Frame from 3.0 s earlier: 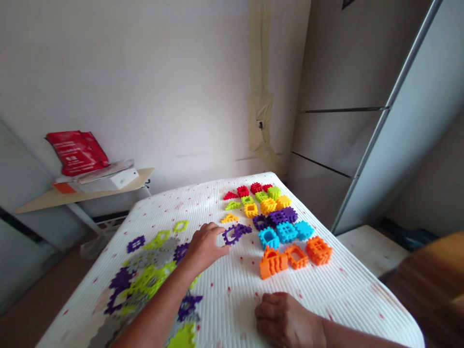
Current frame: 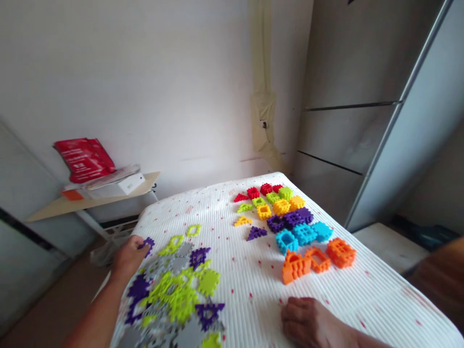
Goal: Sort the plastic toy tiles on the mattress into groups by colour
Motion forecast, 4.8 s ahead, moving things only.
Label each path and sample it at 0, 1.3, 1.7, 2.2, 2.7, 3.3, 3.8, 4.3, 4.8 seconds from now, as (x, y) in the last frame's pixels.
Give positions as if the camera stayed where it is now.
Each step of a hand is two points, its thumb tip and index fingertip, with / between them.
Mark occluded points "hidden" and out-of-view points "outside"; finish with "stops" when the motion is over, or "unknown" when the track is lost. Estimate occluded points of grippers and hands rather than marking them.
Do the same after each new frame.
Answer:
purple four-pane window tile: (146, 246) (244, 268) (247, 282) (251, 295) (295, 216) stops
left hand: (150, 242)/(145, 245) (238, 279)/(240, 264) (238, 293)/(240, 269) (244, 302)/(247, 282) (239, 291)/(228, 263) (235, 287)/(226, 262) (219, 282)/(218, 263) (191, 267)/(193, 263) (194, 266)/(200, 258)
right hand: (285, 334)/(294, 347) (287, 334)/(296, 346) (273, 313)/(260, 304) (261, 307)/(249, 289) (298, 228)/(288, 213) (303, 219)/(291, 209) (298, 210)/(293, 202) outside (254, 342)/outside

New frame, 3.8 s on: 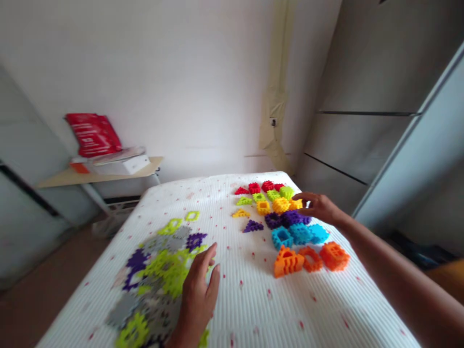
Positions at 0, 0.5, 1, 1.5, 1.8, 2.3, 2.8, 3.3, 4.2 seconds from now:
purple triangle tile: (196, 240) (196, 240) (197, 240) (245, 225) (252, 224) stops
purple square frame tile: hidden hidden hidden (195, 240) (195, 240) (195, 240) (199, 239) (206, 232) (223, 274)
left hand: (212, 266)/(214, 249) (186, 249)/(189, 246) (190, 249)/(195, 243) (236, 228)/(242, 226) (244, 229)/(249, 227) (246, 230)/(250, 224) (201, 241)/(198, 240) (203, 234)/(206, 228) (220, 257)/(216, 236)
right hand: (298, 210)/(293, 201) (241, 330)/(244, 336) (239, 325)/(247, 333) (237, 325)/(246, 330) (237, 327)/(246, 329) (236, 325)/(244, 330) (237, 324)/(245, 330) (237, 324)/(245, 326) (232, 279)/(218, 266)

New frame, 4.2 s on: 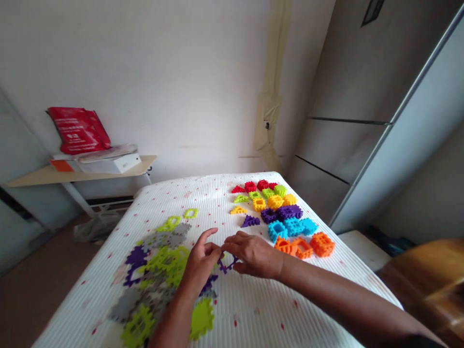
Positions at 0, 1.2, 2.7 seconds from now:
purple square frame tile: (228, 261) (268, 212) (271, 214)
solid purple square tile: (136, 256) (136, 256) (152, 241)
left hand: (223, 247)/(218, 229) (216, 241)/(211, 229) (149, 249)/(140, 246)
right hand: (235, 266)/(223, 254) (277, 214)/(267, 205) (233, 280)/(237, 282)

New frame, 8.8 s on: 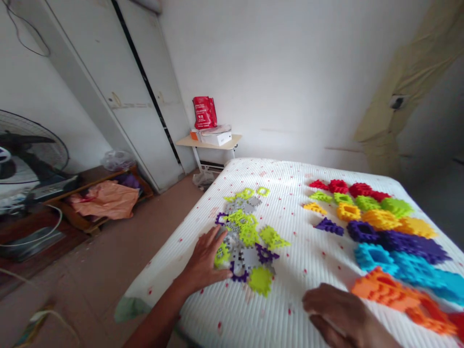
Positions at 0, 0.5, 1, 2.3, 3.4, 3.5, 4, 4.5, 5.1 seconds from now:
purple triangle tile: (265, 254) (273, 248) (272, 245) (292, 220) (330, 224) stops
left hand: (232, 274)/(227, 233) (241, 262)/(240, 233) (233, 256)/(238, 238) (284, 226)/(283, 227) (320, 224)/(315, 226) (320, 224)/(314, 225) (320, 224)/(313, 224) (266, 207)/(267, 208) (226, 224)/(224, 215)

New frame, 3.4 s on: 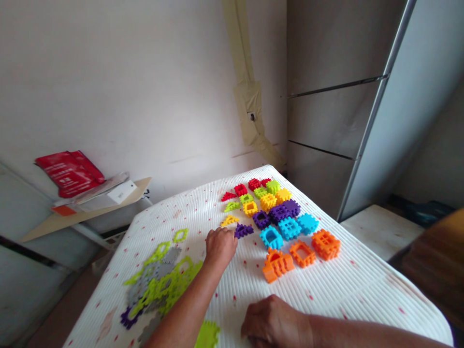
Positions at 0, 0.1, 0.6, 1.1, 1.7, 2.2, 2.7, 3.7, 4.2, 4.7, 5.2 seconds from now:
purple square frame tile: (131, 315) (131, 315) (131, 315) (131, 315) (131, 316) (133, 336) (175, 284) (259, 217) (259, 216) (223, 236) (210, 268)
left hand: (234, 237)/(233, 240) (234, 237)/(233, 239) (234, 237)/(232, 239) (176, 260)/(181, 259) (132, 326)/(129, 312) outside/(131, 333) (165, 303)/(171, 273) (260, 223)/(254, 213) (261, 222)/(255, 213) (219, 241)/(224, 243) (198, 277)/(214, 272)
right hand: (250, 341)/(247, 346) (250, 341)/(247, 345) (251, 342)/(247, 345) (251, 336)/outside (248, 336)/outside (251, 337)/(247, 343) (253, 337)/(248, 343) (244, 339)/(252, 339) (244, 342)/(253, 340) (248, 337)/(242, 339) (218, 291)/(217, 256)

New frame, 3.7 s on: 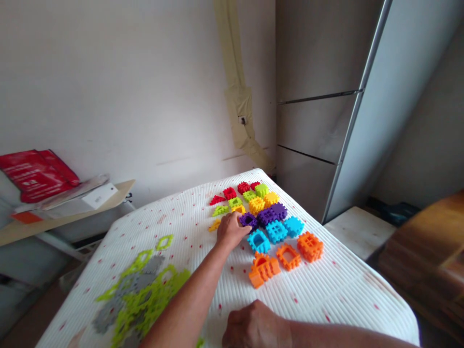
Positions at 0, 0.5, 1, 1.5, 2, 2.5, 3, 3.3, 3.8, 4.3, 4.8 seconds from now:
purple square frame tile: (247, 221) (248, 220) (209, 242) (191, 279) (193, 295) (189, 285) (193, 294) (195, 294) (196, 292) (196, 295) (218, 247)
left hand: (248, 227)/(242, 217) (249, 227)/(243, 217) (205, 248)/(210, 250) (180, 288)/(198, 281) (180, 292)/(185, 283) (180, 296)/(178, 297) (181, 312)/(184, 281) (183, 310)/(189, 282) (185, 309)/(188, 281) (183, 307)/(188, 285) (207, 258)/(209, 246)
right hand: outside outside outside (202, 302)/(201, 264) (214, 298)/(193, 278) (207, 295)/(206, 290) (205, 294)/(211, 302) (206, 293)/(212, 302) (208, 290)/(214, 300) (207, 291)/(213, 301) (237, 339)/outside

